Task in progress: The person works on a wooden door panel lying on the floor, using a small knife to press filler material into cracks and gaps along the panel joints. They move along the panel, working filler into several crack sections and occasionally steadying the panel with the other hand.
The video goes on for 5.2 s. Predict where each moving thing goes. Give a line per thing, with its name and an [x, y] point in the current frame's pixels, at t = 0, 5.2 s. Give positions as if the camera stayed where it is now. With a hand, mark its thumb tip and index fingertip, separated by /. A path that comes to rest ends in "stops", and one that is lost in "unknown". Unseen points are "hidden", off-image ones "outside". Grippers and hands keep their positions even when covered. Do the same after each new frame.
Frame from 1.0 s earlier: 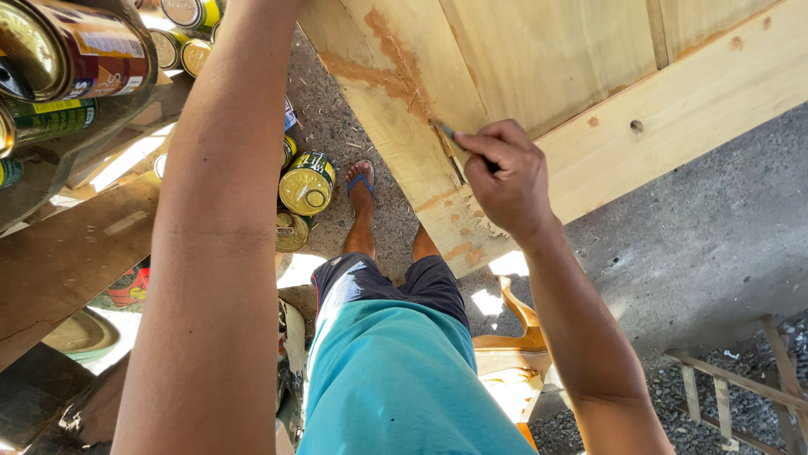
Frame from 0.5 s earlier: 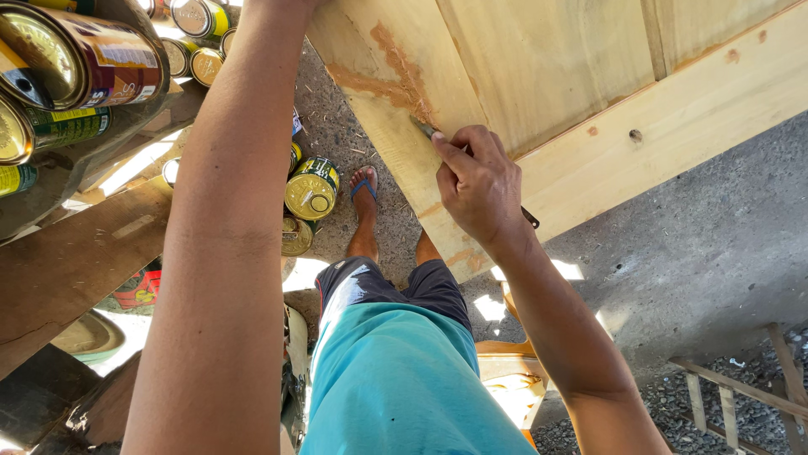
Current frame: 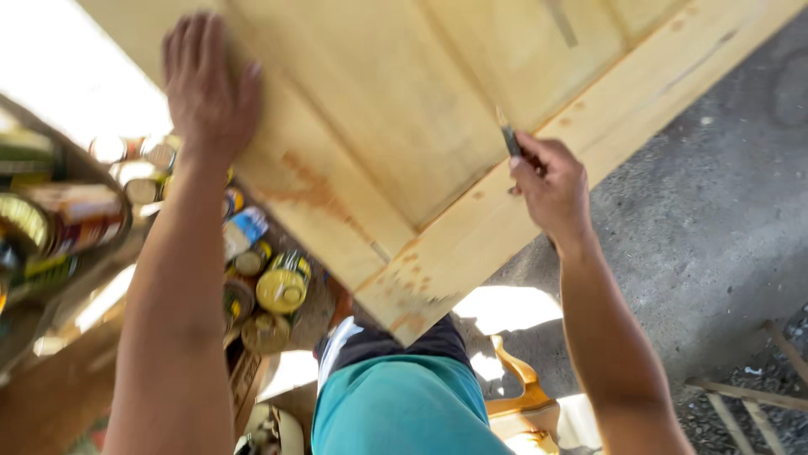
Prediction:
small dark-handled knife: [511, 142] [390, 226]
right hand: [513, 161]/[516, 137] [410, 242]/[395, 229]

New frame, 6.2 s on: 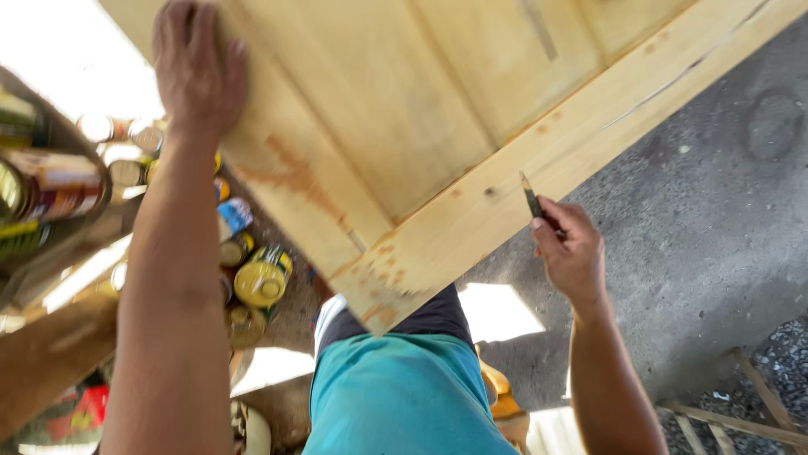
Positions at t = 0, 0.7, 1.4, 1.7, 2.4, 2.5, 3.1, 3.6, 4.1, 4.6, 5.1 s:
small dark-handled knife: [533, 205] outside outside outside [577, 86] [547, 134] [385, 222] [377, 219] [386, 219] [380, 231] [390, 243]
left hand: [246, 37]/outside [576, 37]/outside [580, 19]/outside [592, 9]/outside [448, 249]/[438, 230] [381, 285]/[366, 272] [248, 337]/[243, 327] [259, 410]/[255, 402] [266, 416]/[259, 407] [269, 415]/[265, 405] [260, 403]/[255, 391]
right hand: [533, 218]/[536, 196] outside outside outside [583, 93]/[575, 80] [552, 138]/[543, 124] [401, 239]/[390, 224] [393, 233]/[381, 220] [400, 243]/[389, 229] [390, 248]/[380, 231] [393, 258]/[388, 243]

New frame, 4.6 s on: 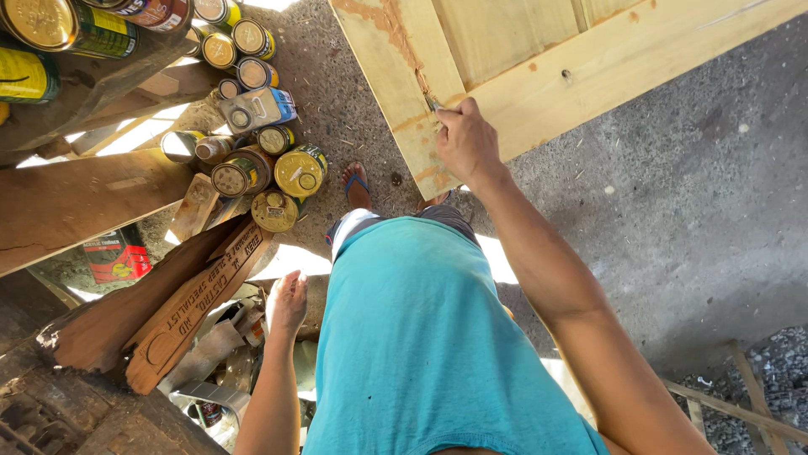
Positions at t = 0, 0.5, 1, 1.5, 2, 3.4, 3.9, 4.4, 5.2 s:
small dark-handled knife: [436, 107] [444, 118] [450, 109] [595, 47] outside [586, 52] [441, 87] [436, 76] [443, 64]
left hand: [307, 266]/[301, 261] [301, 252]/[296, 246] [307, 254]/[303, 245] [297, 214]/[287, 206] [572, 53]/[567, 32] [420, 125]/[414, 115] [368, 93]/[378, 54] [371, 101]/[380, 53] [371, 104]/[378, 54]
right hand: [442, 125]/[435, 109] [445, 132]/[441, 119] [460, 124]/[448, 114] [601, 58]/[600, 38] outside [597, 60]/[586, 47] [449, 97]/[446, 81] [443, 98]/[439, 78] [450, 83]/[441, 67]

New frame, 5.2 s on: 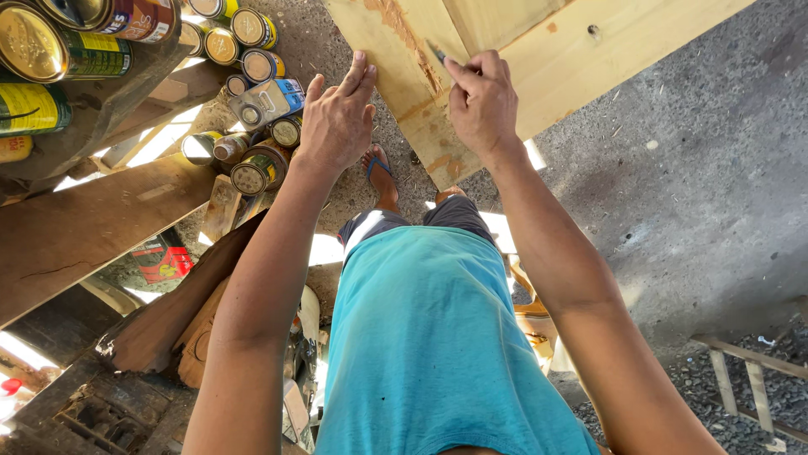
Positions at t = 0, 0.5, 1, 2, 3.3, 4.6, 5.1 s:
small dark-handled knife: [442, 57] [432, 66] [442, 71] [446, 75] outside outside [452, 92]
left hand: [373, 108]/[375, 57] [374, 110]/[374, 59] [377, 110]/[375, 59] [376, 110]/[373, 59] outside outside [371, 88]/[380, 60]
right hand: [451, 75]/[441, 60] [441, 82]/[431, 66] [457, 86]/[447, 76] [457, 92]/[447, 82] outside outside [469, 110]/[461, 94]

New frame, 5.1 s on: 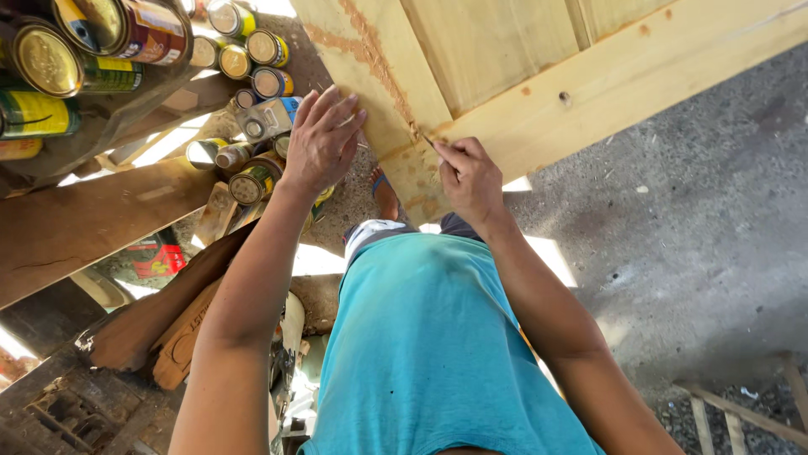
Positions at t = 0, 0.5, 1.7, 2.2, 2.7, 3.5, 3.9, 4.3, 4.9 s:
small dark-handled knife: [431, 142] [443, 132] [426, 145] [433, 130] [439, 130] [437, 141] [439, 133] [446, 137] outside
right hand: [444, 158]/[438, 144] [449, 151]/[443, 135] [444, 159]/[435, 146] [442, 149]/[437, 135] [446, 148]/[437, 136] [450, 158]/[442, 145] [454, 155]/[443, 139] [454, 160]/[443, 142] outside

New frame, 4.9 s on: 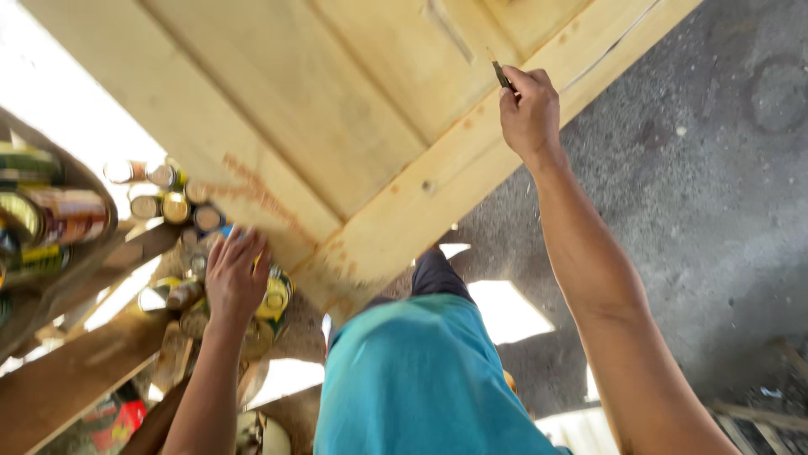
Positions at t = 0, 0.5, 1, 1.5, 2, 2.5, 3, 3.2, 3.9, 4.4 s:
small dark-handled knife: [502, 77] outside outside [352, 249] [348, 245] [341, 237] [332, 244] [335, 251] [342, 238] [328, 235]
left hand: [268, 245]/[265, 230] [269, 264]/[261, 239] [277, 257]/[263, 232] [265, 261]/[263, 232] [260, 390]/[247, 366] [253, 395]/[238, 371] [270, 408]/[257, 386] stops
right hand: [501, 82]/[501, 58] outside outside [368, 257]/[359, 245] [357, 256]/[349, 243] [353, 251]/[343, 241] [350, 256]/[335, 247] [353, 258]/[342, 253] [354, 249]/[344, 239] [337, 244]/[329, 235]

